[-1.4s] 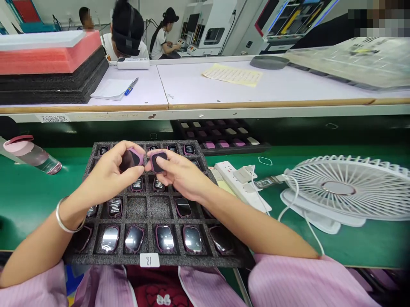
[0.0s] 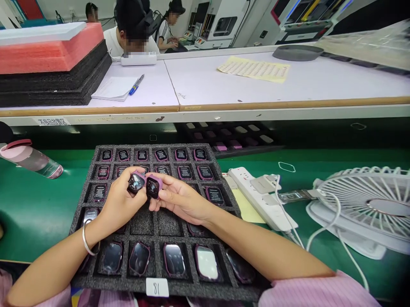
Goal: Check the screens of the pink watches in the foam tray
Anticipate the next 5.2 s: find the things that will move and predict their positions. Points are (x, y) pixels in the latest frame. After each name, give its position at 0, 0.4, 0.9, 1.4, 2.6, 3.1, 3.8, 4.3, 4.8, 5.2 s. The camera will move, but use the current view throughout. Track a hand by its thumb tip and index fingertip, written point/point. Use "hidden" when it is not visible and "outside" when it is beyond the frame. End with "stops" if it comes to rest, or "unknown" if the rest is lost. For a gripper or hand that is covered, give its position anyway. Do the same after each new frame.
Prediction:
pink smartwatch: (136, 183) (137, 182) (136, 184) (136, 184) (137, 183) (140, 177) (145, 179) stops
pink smartwatch: (153, 187) (156, 185) (155, 186) (155, 185) (156, 185) (159, 176) (163, 177) stops
left hand: (144, 187)/(144, 172) (142, 188)/(144, 172) (142, 189)/(145, 173) (144, 187)/(145, 172) (145, 187)/(145, 172) (148, 174)/(144, 168) (149, 179)/(146, 169) (151, 185)/(146, 173) stops
right hand: (158, 193)/(144, 176) (161, 192)/(149, 174) (162, 193)/(148, 176) (161, 193)/(149, 174) (162, 194)/(149, 175) (162, 180)/(153, 166) (161, 184)/(158, 168) (160, 183)/(158, 169) (160, 186)/(157, 170) (160, 189)/(158, 169)

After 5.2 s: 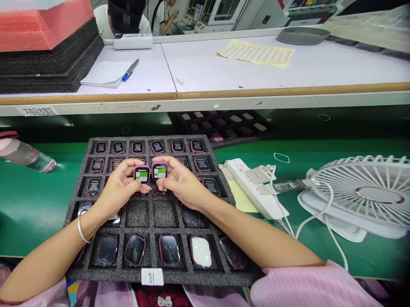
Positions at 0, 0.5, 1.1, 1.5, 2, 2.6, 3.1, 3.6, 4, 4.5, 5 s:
pink smartwatch: (142, 175) (144, 176) (142, 176) (141, 175) (141, 174) hidden (127, 201) (135, 167) (141, 168) stops
pink smartwatch: (160, 171) (162, 171) (160, 171) (159, 171) (161, 169) (155, 168) (206, 288) (161, 165) stops
left hand: (146, 181)/(142, 166) (143, 173)/(144, 167) (144, 175)/(142, 167) (146, 176)/(142, 165) (150, 192)/(149, 162) unknown
right hand: (156, 182)/(153, 161) (156, 174)/(155, 162) (157, 178)/(154, 162) (156, 178)/(153, 161) (156, 173)/(154, 159) (154, 180)/(151, 154) unknown

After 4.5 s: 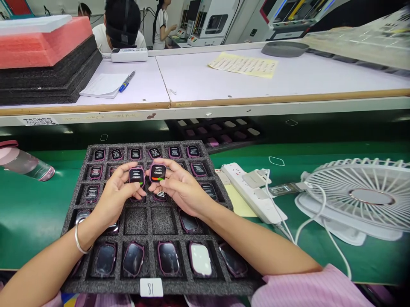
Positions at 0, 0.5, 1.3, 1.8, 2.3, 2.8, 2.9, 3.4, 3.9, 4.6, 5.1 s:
pink smartwatch: (136, 177) (138, 175) (138, 175) (137, 175) (138, 177) (138, 177) (139, 177) (141, 181) (138, 170) (117, 60) outside
pink smartwatch: (158, 172) (159, 173) (158, 173) (157, 175) (157, 174) (157, 175) (158, 174) (160, 176) (161, 167) (164, 46) hidden
left hand: (144, 182)/(137, 165) (143, 183)/(137, 160) (144, 185)/(138, 161) (145, 187)/(137, 162) (145, 187)/(139, 164) (145, 184)/(139, 164) (145, 185)/(139, 164) (142, 182)/(142, 168) (133, 167)/(138, 154) (126, 89)/(114, 10) outside
right hand: (158, 183)/(155, 161) (159, 184)/(155, 162) (158, 184)/(154, 163) (160, 190)/(152, 163) (157, 186)/(152, 164) (154, 184)/(152, 164) (155, 186)/(153, 164) (155, 182)/(154, 166) (162, 156)/(153, 154) (166, 74)/(156, 12) unknown

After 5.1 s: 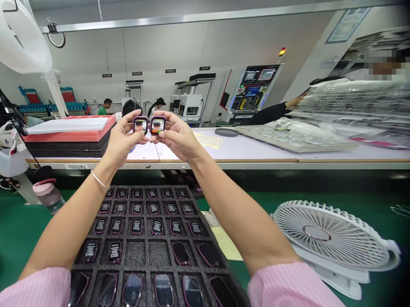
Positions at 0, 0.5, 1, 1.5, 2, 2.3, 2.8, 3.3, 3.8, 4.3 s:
pink smartwatch: (140, 125) (141, 159) (140, 196) (143, 196) (143, 197) (142, 197) (140, 201) (141, 204) (140, 221) (141, 247)
pink smartwatch: (158, 125) (159, 159) (154, 196) (157, 196) (157, 196) (157, 197) (155, 201) (157, 206) (159, 224) (161, 249)
left hand: (147, 134)/(141, 112) (151, 168)/(143, 145) (147, 199)/(143, 186) (146, 199)/(145, 187) (145, 201)/(144, 186) (144, 202)/(143, 188) (144, 208)/(140, 192) (141, 204)/(141, 197) (143, 236)/(145, 216) (147, 256)/(150, 240)
right hand: (158, 136)/(155, 115) (158, 170)/(155, 148) (154, 199)/(150, 187) (155, 197)/(152, 188) (155, 201)/(153, 188) (157, 204)/(154, 189) (155, 208)/(152, 193) (153, 206)/(152, 201) (160, 238)/(151, 215) (178, 249)/(173, 235)

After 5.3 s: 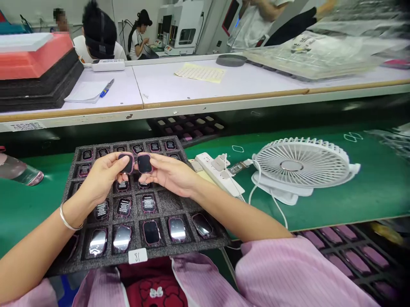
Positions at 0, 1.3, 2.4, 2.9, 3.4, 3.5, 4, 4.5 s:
pink smartwatch: (126, 163) (117, 173) (118, 175) (118, 173) (118, 172) (117, 172) (117, 169) (124, 170)
pink smartwatch: (144, 164) (126, 166) (128, 166) (130, 164) (130, 165) (130, 165) (133, 162) (138, 160)
left hand: (137, 156)/(132, 156) (124, 176)/(125, 161) (127, 177)/(126, 162) (126, 176)/(125, 162) (126, 175)/(125, 161) (126, 175)/(125, 161) (127, 168)/(123, 160) (125, 164)/(126, 159)
right hand: (144, 161)/(138, 157) (138, 176)/(132, 165) (141, 177)/(133, 165) (141, 175)/(133, 163) (142, 176)/(134, 164) (142, 176)/(134, 163) (142, 165)/(133, 158) (143, 163)/(139, 156)

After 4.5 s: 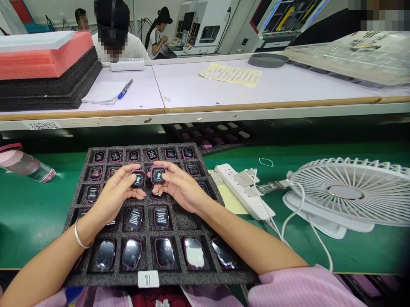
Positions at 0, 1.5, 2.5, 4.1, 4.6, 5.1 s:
pink smartwatch: (138, 179) (139, 180) (142, 183) hidden (132, 165) (136, 170)
pink smartwatch: (158, 175) (159, 178) (161, 179) hidden (162, 157) (157, 164)
left hand: (140, 174)/(139, 167) (144, 188)/(141, 173) (143, 183)/(144, 175) unknown
right hand: (159, 174)/(154, 164) (155, 188)/(154, 169) (156, 184)/(155, 170) unknown

